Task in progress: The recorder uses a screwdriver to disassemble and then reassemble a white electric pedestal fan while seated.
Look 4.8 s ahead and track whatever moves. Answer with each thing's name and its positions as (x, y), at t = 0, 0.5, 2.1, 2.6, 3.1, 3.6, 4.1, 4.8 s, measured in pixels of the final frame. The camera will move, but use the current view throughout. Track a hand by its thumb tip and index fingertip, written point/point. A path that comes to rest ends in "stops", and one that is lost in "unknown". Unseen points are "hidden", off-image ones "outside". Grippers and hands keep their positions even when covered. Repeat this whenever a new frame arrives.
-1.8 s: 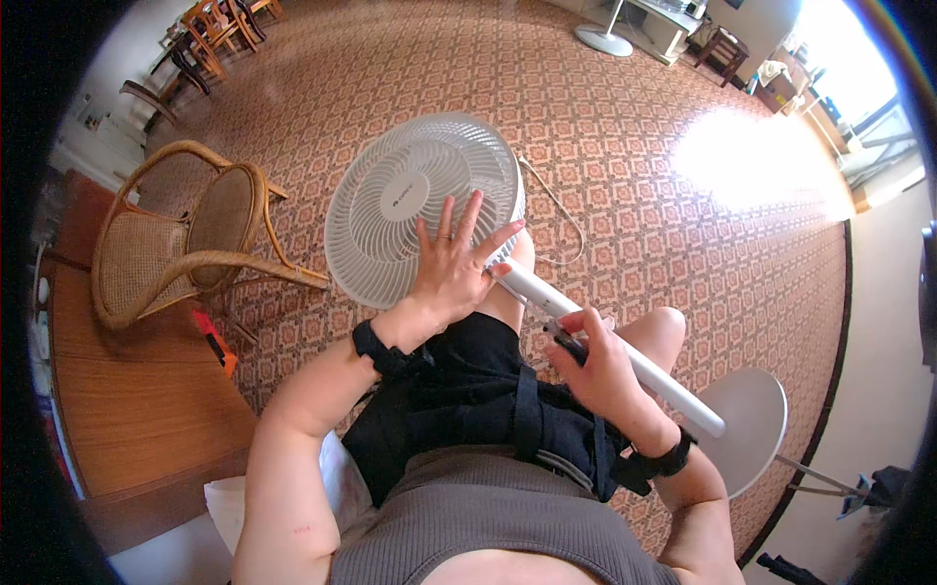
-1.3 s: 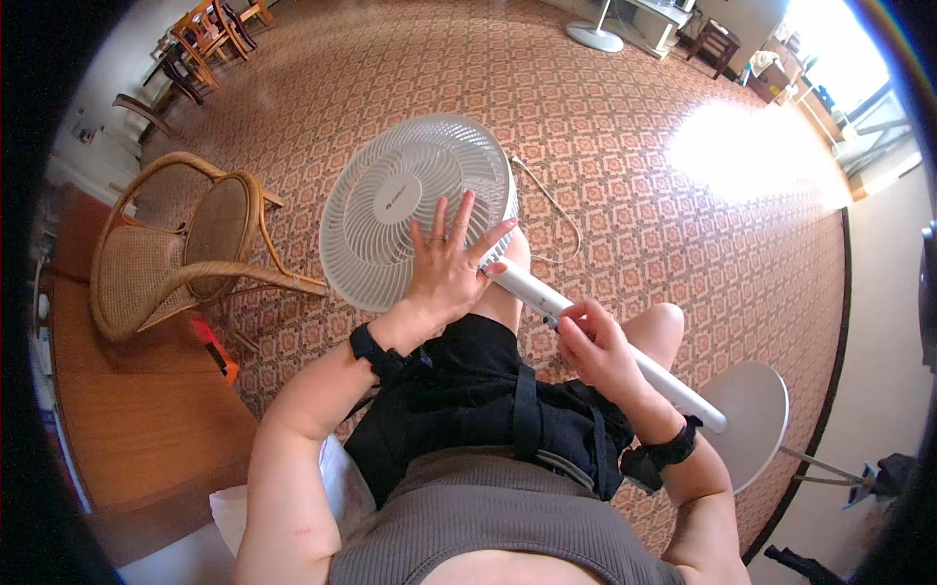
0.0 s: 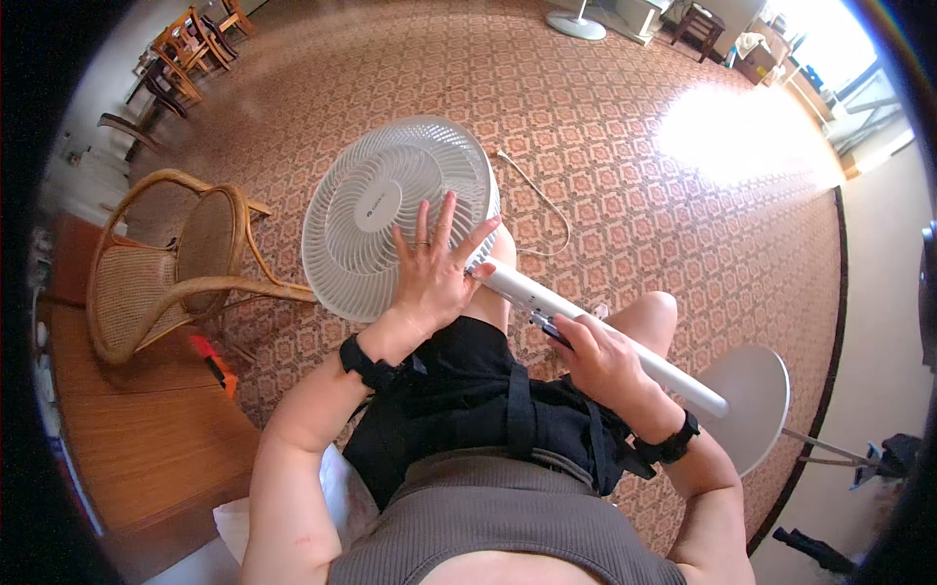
black-handled screwdriver: (542, 323) (541, 314) (531, 315) (533, 314) (526, 313) (529, 308) (525, 315) (522, 316)
right hand: (557, 336)/(561, 323) (547, 329)/(559, 315) (543, 326)/(550, 327) (537, 326)/(551, 318) (535, 320)/(543, 320) (539, 317)/(546, 313) (531, 320)/(540, 320) (526, 344)/(538, 320)

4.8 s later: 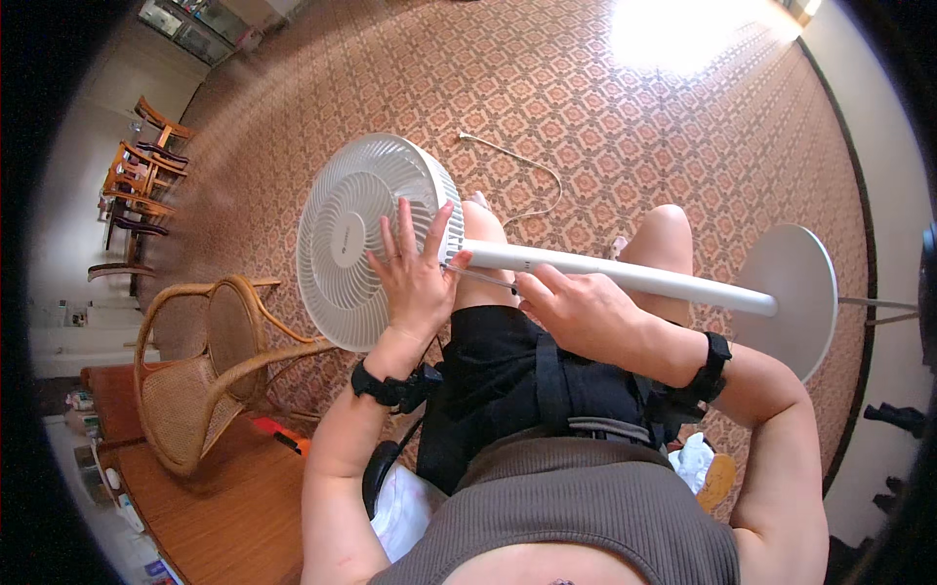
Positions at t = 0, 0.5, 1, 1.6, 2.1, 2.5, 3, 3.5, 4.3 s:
white pedestal fan: hidden (372, 226) (358, 238) (277, 196) outside (877, 139) (896, 236) (846, 217) (846, 232)
black-handled screwdriver: (514, 287) (531, 290) (693, 239) (586, 242) hidden hidden hidden hidden (681, 319)
right hand: (529, 312)/(530, 284) (545, 280)/(545, 303) (690, 247)/(697, 247) (586, 277)/(596, 244) (630, 230)/(650, 204) (704, 210)/(719, 199) (752, 250)/(748, 254) (723, 275)/(718, 280) (674, 324)/(677, 332)

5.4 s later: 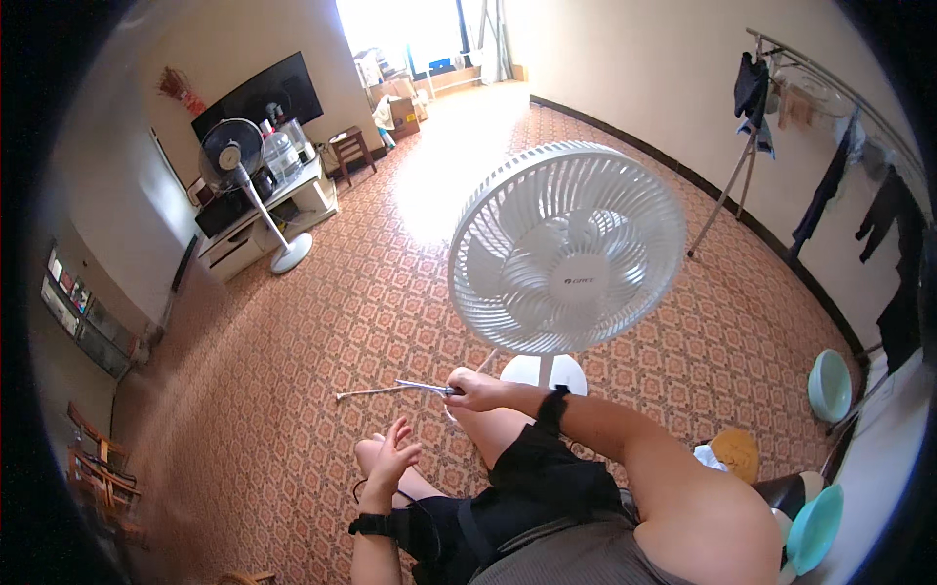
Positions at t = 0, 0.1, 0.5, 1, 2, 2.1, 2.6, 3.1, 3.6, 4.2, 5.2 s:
black-handled screwdriver: (442, 389) (456, 378) (463, 351) (422, 476) (722, 254) (721, 291) (582, 391) (542, 437) (536, 422) (500, 387) (679, 346)
white fan power cord: (425, 388) (421, 391) (425, 392) (341, 383) (537, 378) (578, 408) (546, 425) (520, 437) (480, 385) (411, 316) (675, 389)
left hand: (420, 443)/(405, 417) (423, 443)/(403, 412) (439, 405)/(436, 395) (311, 316)/(333, 330) (497, 385)/(481, 363) (511, 395)/(494, 368) (581, 446)/(589, 431) (496, 412)/(504, 419) (402, 346)/(419, 327) (367, 287)/(397, 266) (426, 364)/(433, 356)
right hand: (448, 396)/(455, 393) (444, 390)/(453, 392) (461, 371)/(469, 374) (422, 495)/(428, 485) (719, 220)/(712, 223) (707, 268)/(705, 272) (560, 396)/(563, 404) (536, 446)/(542, 437) (511, 430)/(525, 424) (483, 414)/(496, 405) (666, 345)/(674, 350)

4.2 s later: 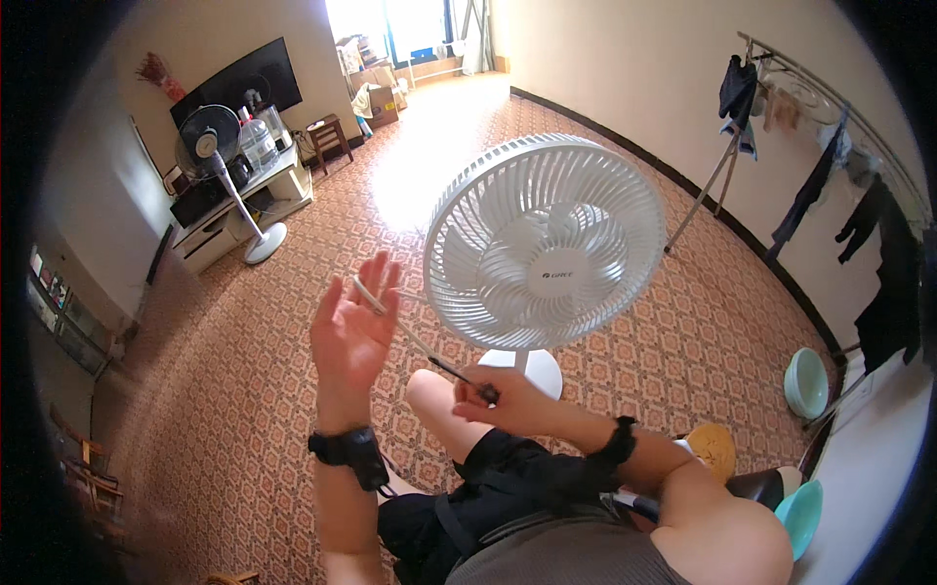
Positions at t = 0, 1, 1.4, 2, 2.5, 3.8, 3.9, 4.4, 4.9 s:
black-handled screwdriver: (471, 383) (652, 341) (584, 372) (463, 416) (435, 365) hidden hidden hidden (187, 216)
white fan power cord: (381, 310) (648, 384) (630, 361) (605, 330) (605, 330) hidden hidden hidden hidden
left hand: (335, 280)/(366, 259) (396, 360)/(402, 351) (385, 425)/(389, 412) (369, 452)/(350, 441) (361, 431)/(361, 434) (186, 346)/(194, 352) (186, 343)/(193, 351) (158, 324)/(158, 327) (149, 261)/(153, 268)
right hand: (454, 411)/(467, 402) (639, 340)/(647, 345) (565, 389)/(577, 400) (464, 423)/(473, 414) (430, 368)/(440, 373) (295, 215)/(304, 219) (267, 201)/(276, 204) (224, 209)/(229, 214) (185, 214)/(191, 217)

